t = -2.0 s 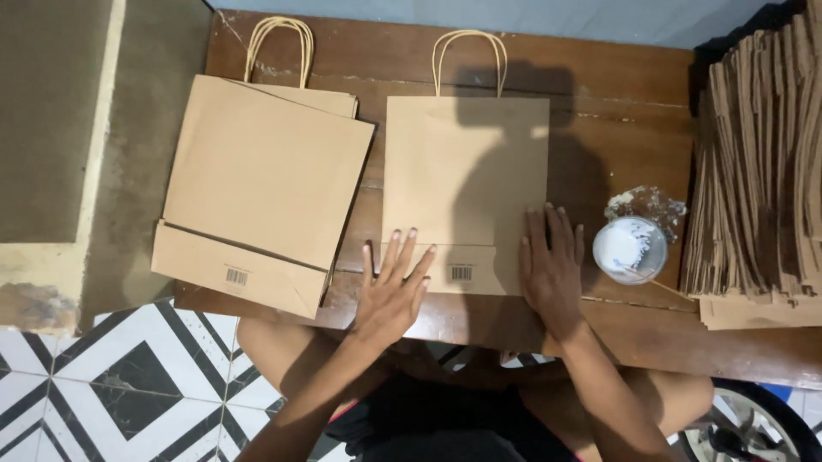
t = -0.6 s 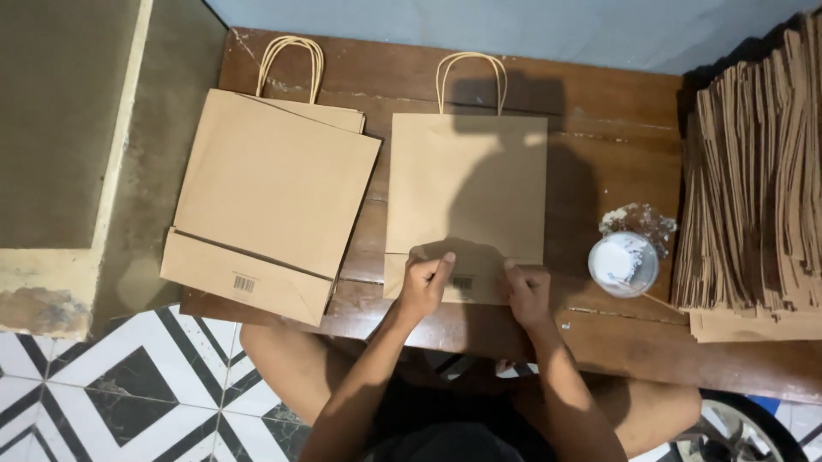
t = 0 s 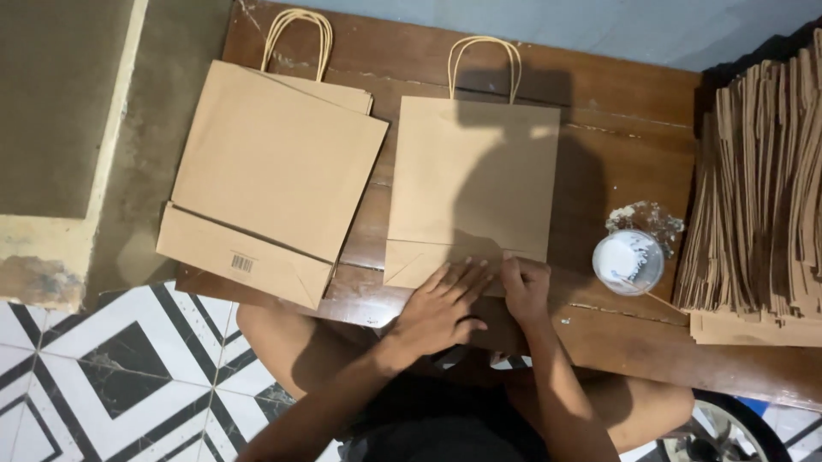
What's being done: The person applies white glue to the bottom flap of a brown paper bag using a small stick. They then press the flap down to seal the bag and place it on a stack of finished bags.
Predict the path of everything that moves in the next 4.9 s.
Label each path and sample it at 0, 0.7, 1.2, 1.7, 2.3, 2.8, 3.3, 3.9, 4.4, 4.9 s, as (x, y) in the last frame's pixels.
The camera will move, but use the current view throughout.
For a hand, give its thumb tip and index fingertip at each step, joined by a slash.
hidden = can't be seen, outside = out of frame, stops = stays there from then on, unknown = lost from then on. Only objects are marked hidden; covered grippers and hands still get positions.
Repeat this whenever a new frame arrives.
left hand: (498, 328)/(490, 279) (409, 333)/(401, 284) (465, 322)/(453, 280) (408, 332)/(407, 291) (443, 323)/(431, 280) (407, 333)/(394, 296) (410, 330)/(396, 295) (406, 326)/(396, 295) (403, 321)/(396, 295) (422, 293)/(422, 263)
right hand: (512, 251)/(511, 294) (511, 252)/(509, 293) (505, 251)/(505, 290) (505, 249)/(505, 289) (499, 251)/(501, 289) (434, 287)/(438, 281) (404, 294)/(401, 283) (407, 298)/(404, 285) (420, 279)/(421, 272) (434, 282)/(432, 267)

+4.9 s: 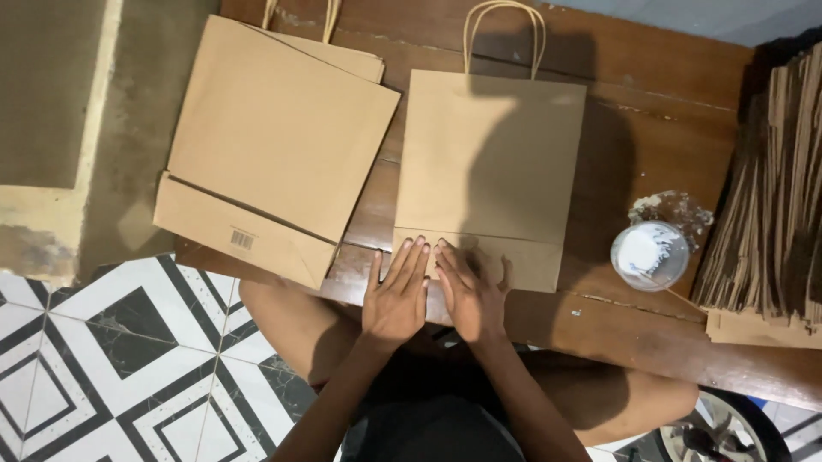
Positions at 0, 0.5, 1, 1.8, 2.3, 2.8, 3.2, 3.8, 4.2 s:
brown paper bag with handles: (488, 180) (488, 180) (488, 180) (488, 176) (488, 178) (488, 178) (488, 178) (488, 178) (462, 225)
left hand: (427, 279)/(429, 248) (430, 279)/(431, 247) (431, 279)/(434, 247) (485, 284)/(485, 265) (484, 282)/(487, 260) (488, 284)/(493, 263) (528, 297)/(551, 273) (533, 311)/(542, 287) (469, 373)/(468, 372)
right hand: (440, 268)/(438, 253) (471, 270)/(472, 257) (508, 269)/(509, 261) (492, 267)/(495, 256) (530, 271)/(528, 265) (550, 304)/(555, 292) (549, 302)/(551, 300) (567, 310)/(561, 307) (546, 203)/(561, 174)

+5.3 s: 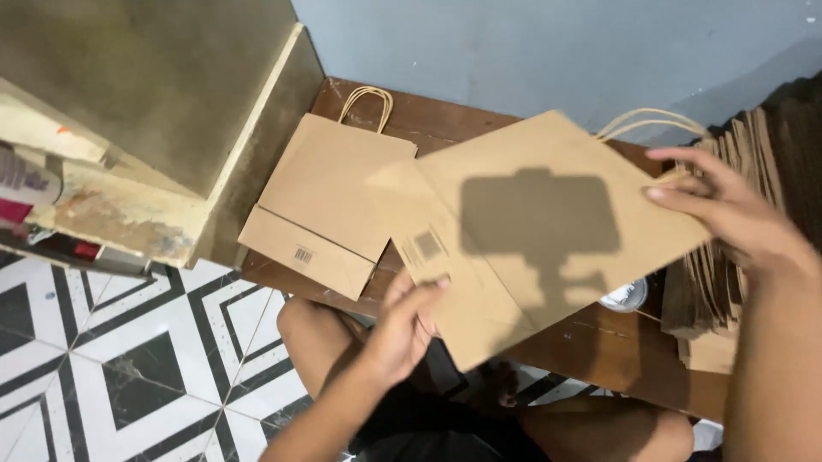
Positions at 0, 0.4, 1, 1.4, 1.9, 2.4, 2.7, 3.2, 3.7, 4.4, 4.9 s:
brown paper bag with handles: (533, 231) (588, 232) (598, 241) (601, 239) (567, 197) (488, 227) (512, 211) (497, 207) (512, 216) stops
left hand: (447, 288)/(449, 266) (443, 264)/(472, 244) (433, 269)/(447, 255) (412, 266)/(425, 258) (408, 256)/(417, 228) (414, 211)/(416, 206) (428, 205)/(423, 186) (451, 226)/(430, 201) (474, 288)/(466, 268) (470, 283)/(464, 270) (469, 285)/(461, 276)
right hand: (653, 200)/(649, 159) (751, 275)/(765, 199) (716, 182)/(717, 152) (610, 143)/(611, 126) (573, 173)/(573, 164) (594, 256)/(588, 246) (614, 240)/(604, 225) (544, 233)/(542, 221) (469, 286)/(467, 272) (473, 269)/(476, 259) (475, 269)/(476, 267)

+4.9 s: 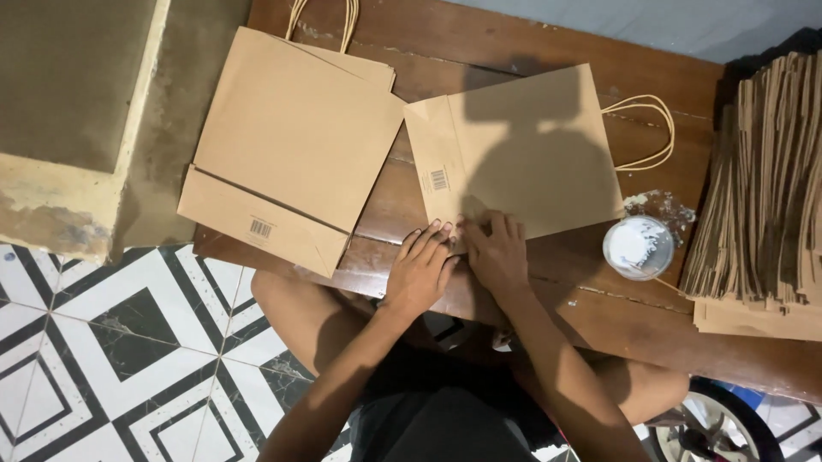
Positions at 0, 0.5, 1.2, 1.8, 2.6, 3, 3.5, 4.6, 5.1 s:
brown paper bag with handles: (514, 159) (511, 163) (502, 141) (302, 164) (286, 159) (286, 163) (296, 149) stops
left hand: (459, 258)/(450, 247) (444, 229)/(434, 211) (435, 198)/(413, 159) (229, 268)/(191, 258) (270, 250)/(230, 242) (285, 248)/(234, 247) (361, 343)/(330, 276) outside outside
right hand: (467, 232)/(469, 229) (565, 167)/(562, 167) (578, 123)/(610, 96) (331, 77)/(341, 34) (314, 101)/(313, 58) (298, 97)/(305, 55) (314, 198)/(315, 160) outside outside

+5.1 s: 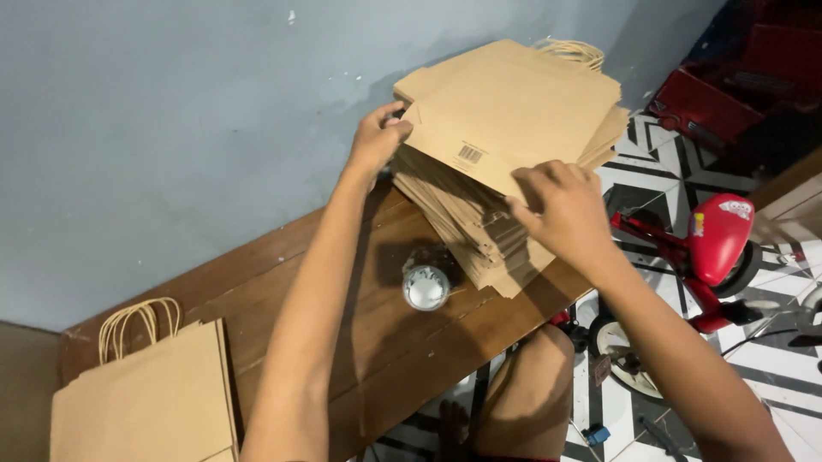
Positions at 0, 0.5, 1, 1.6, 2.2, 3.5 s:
brown paper bag with handles: (511, 115) (363, 198) (298, 341) (309, 350) (316, 347) (319, 341)
left hand: (411, 132)/(406, 105) (285, 305)/(262, 265) (268, 420)/(242, 398) (308, 437)/(296, 430) (314, 418)/(315, 390) (348, 398)/(345, 358)
right hand: (511, 209)/(514, 176) (450, 306)/(446, 293) (371, 380)/(370, 387) (383, 391)/(382, 381) (382, 401)/(357, 352) (378, 347)/(376, 334)

